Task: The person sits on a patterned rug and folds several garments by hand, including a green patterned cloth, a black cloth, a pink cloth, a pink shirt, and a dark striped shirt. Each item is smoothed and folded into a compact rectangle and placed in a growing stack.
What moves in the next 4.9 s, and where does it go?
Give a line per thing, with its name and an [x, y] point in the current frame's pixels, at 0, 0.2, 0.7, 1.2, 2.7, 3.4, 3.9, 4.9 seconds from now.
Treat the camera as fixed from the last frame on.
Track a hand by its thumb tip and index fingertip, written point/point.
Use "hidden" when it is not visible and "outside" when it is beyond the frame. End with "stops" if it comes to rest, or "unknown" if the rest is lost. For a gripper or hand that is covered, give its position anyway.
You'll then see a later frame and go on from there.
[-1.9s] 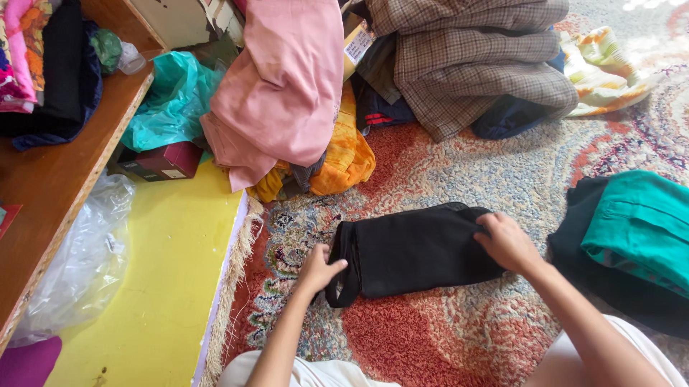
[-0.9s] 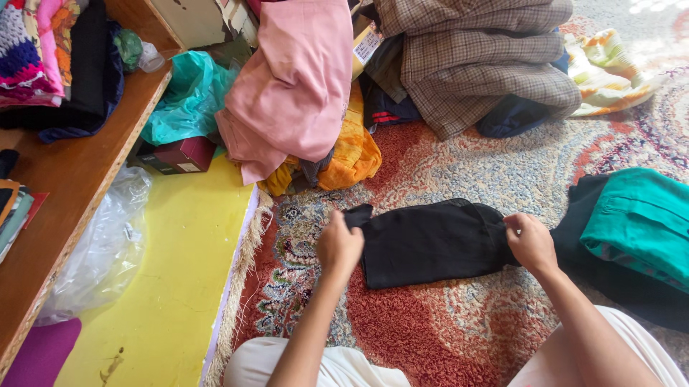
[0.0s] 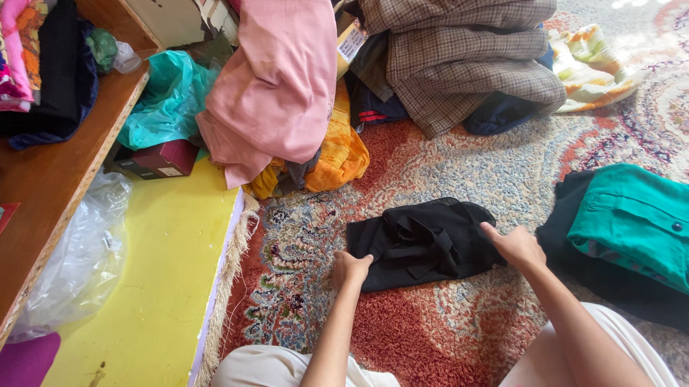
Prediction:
small black cloth with ties: [424, 245] [421, 245] [392, 243] [386, 246] [378, 245] stops
left hand: [370, 257]/[342, 259] [373, 260]/[353, 266] [345, 242]/[359, 259] [368, 241]/[353, 260] [374, 254]/[366, 264] [361, 262]/[358, 270] [358, 266]/[355, 275] [362, 270]/[350, 269]
right hand: [484, 226]/[514, 244] [474, 244]/[498, 258] [396, 244]/[397, 234] [416, 244]/[415, 236] [390, 267]/[389, 247] [406, 250]/[412, 239] [399, 251]/[413, 253] [391, 263]/[410, 257]

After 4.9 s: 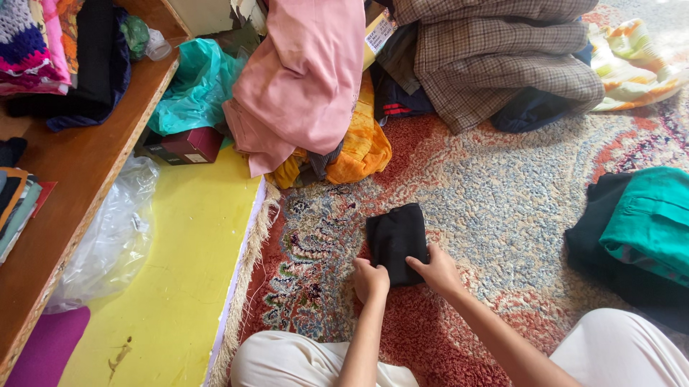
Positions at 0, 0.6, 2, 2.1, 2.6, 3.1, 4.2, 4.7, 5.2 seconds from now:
small black cloth with ties: [396, 243] [403, 240] [603, 214] [643, 214] [662, 242] [597, 272] hidden hidden hidden
folded green buttoned shirt: [651, 223] [651, 223] outside outside outside outside [647, 230] stops
pink satin cloth: [300, 82] [300, 82] [300, 82] [300, 82] [300, 82] [300, 82] [300, 82] [291, 76] [290, 100]
left hand: [378, 265]/[366, 263] [383, 246]/[394, 244] [587, 205]/[594, 195] [626, 203]/[633, 194] [631, 234]/[624, 239] [601, 234]/[604, 240] [320, 182]/[326, 178] [299, 141]/[306, 134] [305, 148]/[301, 148]
right hand: [408, 260]/[427, 254] [418, 247]/[426, 233] outside outside outside [646, 265]/[672, 229] [350, 207]/[336, 179] [317, 159]/[316, 138] [341, 203]/[334, 200]

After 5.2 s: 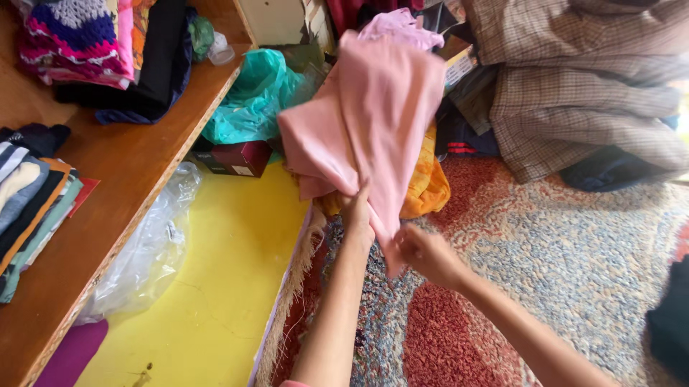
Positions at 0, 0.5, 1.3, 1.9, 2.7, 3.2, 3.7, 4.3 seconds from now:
pink satin cloth: [368, 127] [399, 240] [443, 273] [513, 257] [486, 264] [526, 296] stops
left hand: [368, 177]/[360, 175] [384, 257]/[389, 254] [376, 274]/[375, 265] [345, 215]/[343, 208] [322, 242]/[327, 237] [523, 365]/[519, 370] [516, 365]/[503, 364] [494, 334]/[490, 321]
right hand: [406, 249]/[398, 245] [528, 309]/[516, 316] [603, 334]/[595, 315] outside [666, 316]/[658, 290] [491, 338]/[493, 345] [503, 337]/[495, 341] [512, 331]/[504, 332]

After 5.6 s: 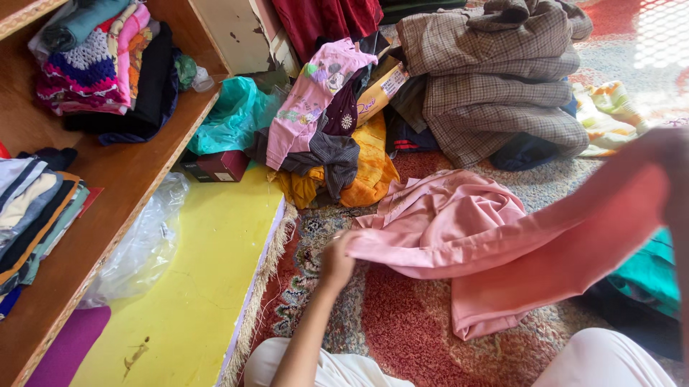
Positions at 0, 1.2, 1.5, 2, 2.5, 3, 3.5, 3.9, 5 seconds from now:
pink satin cloth: [490, 242] [454, 241] [452, 241] [456, 246] [462, 251] [454, 243] [445, 157] [460, 77] [464, 63]
left hand: [353, 245]/[363, 239] [389, 255]/[379, 250] [398, 236]/[400, 240] [443, 253]/[446, 246] [446, 216]/[442, 212] [377, 164]/[369, 162] [307, 82]/[307, 85] outside unknown

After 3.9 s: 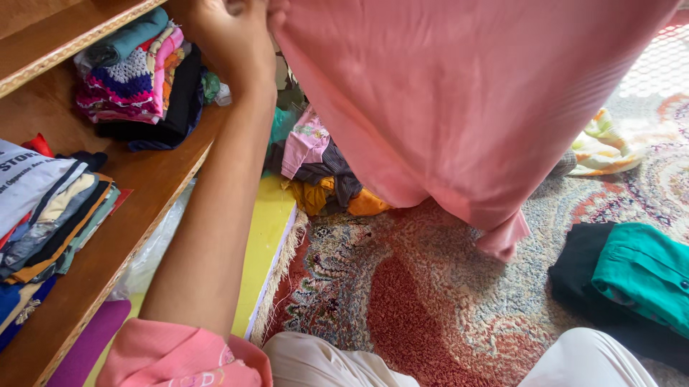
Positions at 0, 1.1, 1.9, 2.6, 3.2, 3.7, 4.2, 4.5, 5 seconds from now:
pink satin cloth: [458, 97] [463, 86] [463, 285] [458, 279] [455, 283] [461, 272] [457, 277] [455, 266] [458, 262]
right hand: [537, 83]/[533, 90] [549, 144]/[543, 151] [622, 253]/[611, 260] [536, 287]/[542, 290] [560, 360]/[561, 350] [603, 346]/[617, 334] [580, 257]/[579, 257] [521, 262]/[528, 260] [487, 260]/[505, 243]

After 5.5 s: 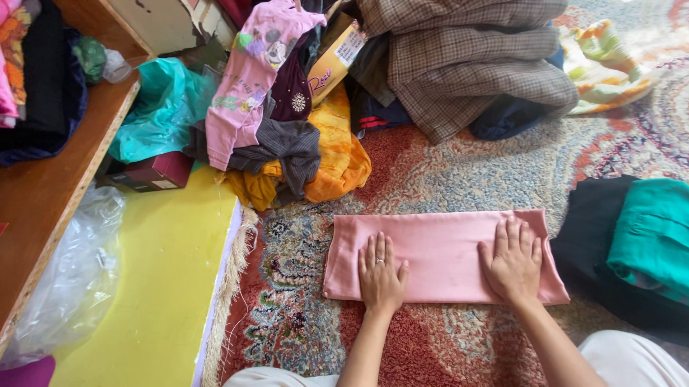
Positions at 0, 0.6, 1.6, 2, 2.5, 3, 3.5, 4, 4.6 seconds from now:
pink satin cloth: [444, 258] [444, 258] [439, 259] [438, 259] [430, 255] [405, 257] stops
left hand: [404, 259]/[385, 235] [424, 237]/[409, 212] [393, 257]/[375, 232] [393, 257]/[375, 232] [469, 258]/[465, 244] [426, 242]/[432, 241] [420, 238]/[415, 229] [424, 232]/[420, 225] [446, 246]/[431, 232]
right hand: [482, 242]/[504, 218] [481, 243]/[501, 219] [538, 258]/[564, 259] [532, 259]/[541, 268] [518, 238]/[525, 232] [425, 270]/[434, 256] [467, 254]/[472, 253] [471, 251]/[478, 252] [460, 248]/[462, 241]

